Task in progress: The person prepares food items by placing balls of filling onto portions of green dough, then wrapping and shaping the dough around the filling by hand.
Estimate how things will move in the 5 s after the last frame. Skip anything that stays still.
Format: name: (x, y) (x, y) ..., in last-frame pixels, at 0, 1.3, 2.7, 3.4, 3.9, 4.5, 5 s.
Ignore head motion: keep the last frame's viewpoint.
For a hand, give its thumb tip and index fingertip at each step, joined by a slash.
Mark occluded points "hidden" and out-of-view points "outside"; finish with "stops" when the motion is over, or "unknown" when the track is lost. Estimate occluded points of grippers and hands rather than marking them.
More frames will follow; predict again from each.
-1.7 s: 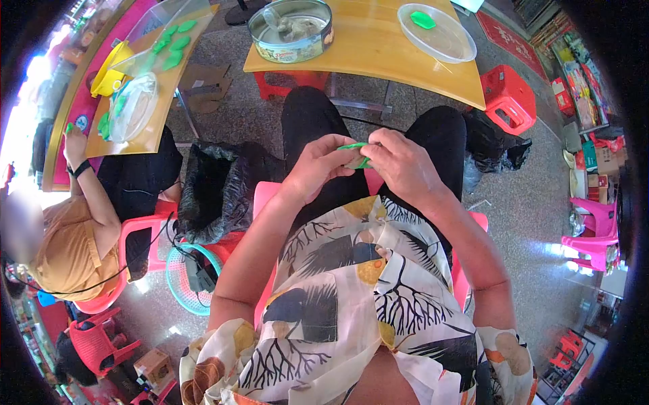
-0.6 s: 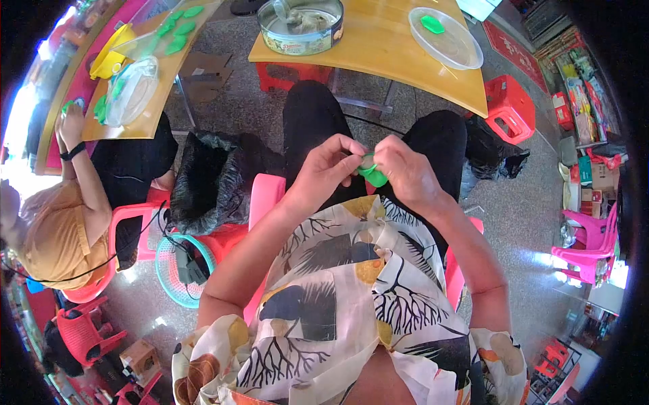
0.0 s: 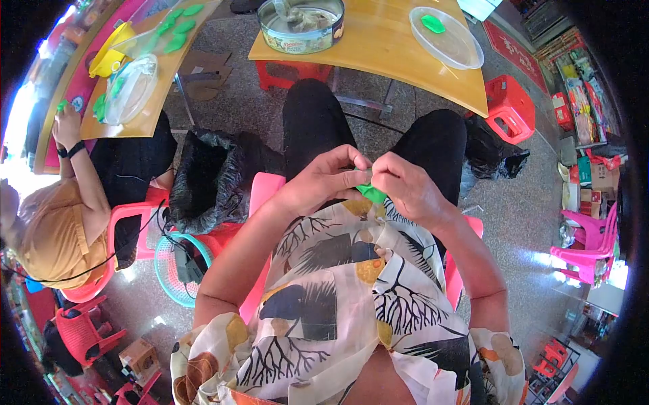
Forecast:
green dough wrapper with filling: (371, 189) (361, 159) (361, 157) (358, 161) (365, 163) (364, 163) (367, 174)
left hand: (362, 173)/(364, 169) (372, 166)/(366, 151) (370, 160)/(367, 147) (375, 165)/(374, 152) (365, 171)/(371, 151) (365, 162)/(362, 152) (374, 177)/(365, 169)
right hand: (378, 187)/(380, 183) (379, 171)/(382, 164) (379, 161)/(381, 154) (373, 166)/(378, 164) (385, 160)/(387, 160) (389, 172)/(386, 162) (386, 197)/(390, 192)

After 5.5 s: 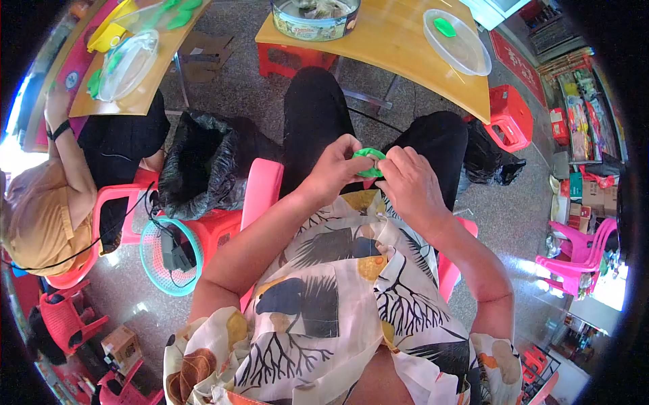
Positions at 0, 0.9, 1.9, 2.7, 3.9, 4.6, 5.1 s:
green dough wrapper with filling: (369, 163) (356, 182) (370, 168) (369, 169) (352, 160) (331, 136) (344, 112)
left hand: (370, 159)/(361, 155) (361, 196)/(365, 178) (363, 174)/(357, 172) (362, 183)/(355, 176) (319, 157)/(314, 126) (322, 144)/(322, 130) (341, 126)/(338, 109)
right hand: (383, 184)/(389, 174) (374, 192)/(375, 186) (370, 176)/(372, 161) (372, 176)/(379, 161) (360, 169)/(371, 151) (346, 145)/(348, 128) (354, 122)/(366, 112)

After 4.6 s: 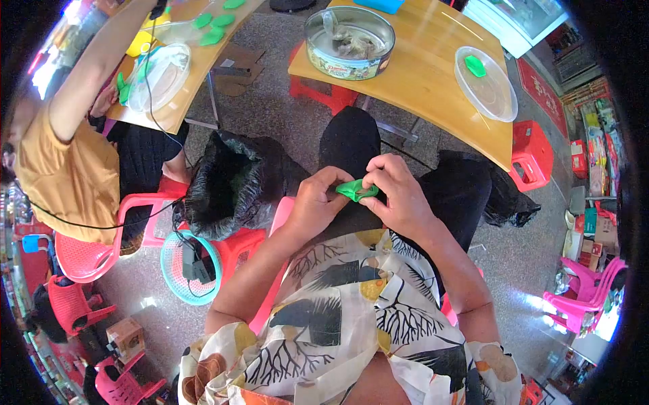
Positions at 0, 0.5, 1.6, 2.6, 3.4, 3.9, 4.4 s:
green dough wrapper with filling: (356, 189) (370, 167) (380, 147) (234, 146) hidden hidden hidden
flat green dough wrapper: hidden hidden hidden hidden (356, 23) (395, 5) (492, 93)
left hand: (347, 194)/(348, 181) (367, 178)/(365, 161) (382, 154)/(381, 143) (229, 147)/(225, 140) (235, 189)/(229, 178) (266, 75)/(267, 59) (333, 36)/(356, 22)
right hand: (369, 201)/(373, 186) (379, 180)/(391, 171) (386, 156)/(391, 141) (390, 99)/(389, 104) (373, 31)/(354, 18) (404, 5)/outside (498, 92)/(498, 84)

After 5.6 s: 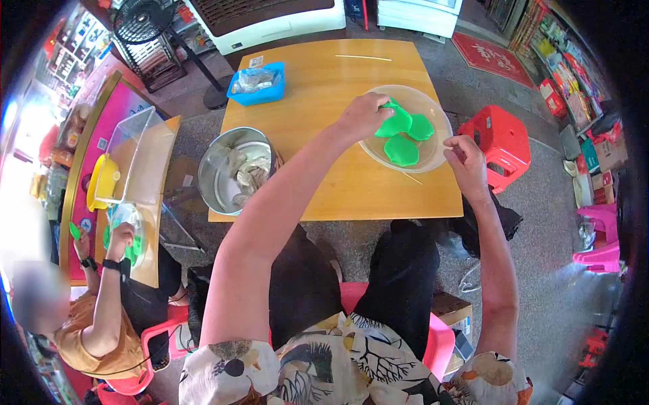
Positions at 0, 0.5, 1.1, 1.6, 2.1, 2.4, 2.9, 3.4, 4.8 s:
flat green dough wrapper: (391, 120) (353, 166) (318, 230) (327, 237) (342, 229) (377, 265) (371, 261) (325, 252) (326, 252)
left hand: (395, 116)/(389, 106) (342, 156)/(352, 152) (310, 239)/(321, 233) (326, 255)/(341, 253) (296, 255)/(289, 229) (374, 255)/(382, 247) (363, 252)/(361, 249) (319, 244)/(315, 244) (320, 244)/(317, 243)
right hand: (449, 151)/(448, 144) (371, 179)/(370, 178) (346, 230)/(348, 200) (318, 252)/(311, 219) (336, 238)/(327, 213) (376, 276)/(380, 255) (456, 227)/(454, 227) (401, 217)/(401, 217) (403, 213)/(404, 214)

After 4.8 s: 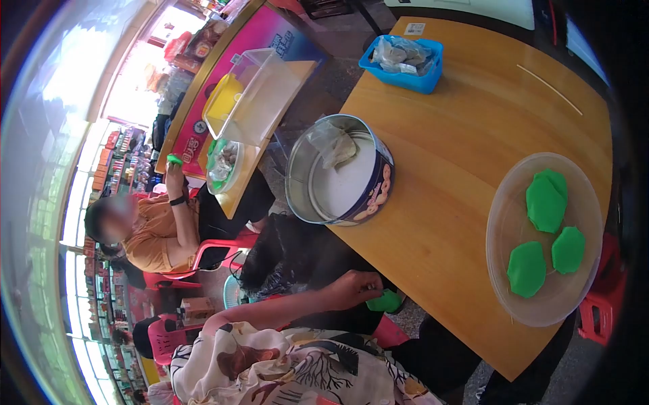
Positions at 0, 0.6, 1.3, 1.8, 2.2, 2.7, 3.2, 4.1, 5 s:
flat green dough wrapper: (383, 301) (381, 305) (353, 314) (328, 322) (318, 330) (284, 316) (295, 354) (312, 351) (366, 372)
bunch of clear filling packets: hidden hidden hidden (364, 170) (335, 182) (280, 214) stops
single clear filling packet: hidden hidden hidden hidden hidden hidden hidden (266, 212) (247, 219)
left hand: (379, 295)/(378, 292) (377, 298)/(375, 293) (345, 304)/(343, 302) (323, 314)/(324, 310) (315, 323)/(317, 318) (287, 303)/(286, 298) (283, 345)/(275, 342) (299, 331)/(298, 336) (247, 183)/(267, 179)
right hand: (499, 289)/(500, 289) (520, 304)/(519, 302) unknown

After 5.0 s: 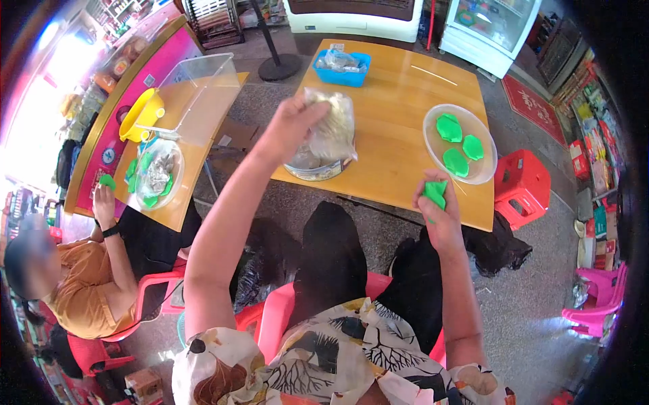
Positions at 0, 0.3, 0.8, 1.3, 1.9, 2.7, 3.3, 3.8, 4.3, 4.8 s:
flat green dough wrapper: (435, 193) (408, 221) (417, 239) (404, 258) (389, 255) (390, 248) (383, 251) (381, 255) (372, 260) (363, 246)
single clear filling packet: (331, 126) (375, 217) (391, 234) (350, 263) (355, 259) (354, 261) (360, 261) (348, 263) (349, 278) (348, 271)
left hand: (325, 105)/(331, 107) (378, 192)/(386, 188) (388, 246)/(392, 219) (360, 245)/(367, 226) (374, 256)/(369, 252) (370, 258)/(370, 247) (376, 257)/(374, 252) (350, 252)/(359, 235) (368, 269)/(368, 257) (362, 257)/(360, 251)
right hand: (420, 201)/(426, 173) (398, 221)/(396, 196) (401, 233)/(404, 224) (386, 270)/(397, 236) (392, 260)/(398, 227) (399, 244)/(404, 236) (373, 263)/(379, 225) (374, 265)/(374, 227) (360, 273)/(361, 234) (369, 262)/(374, 254)

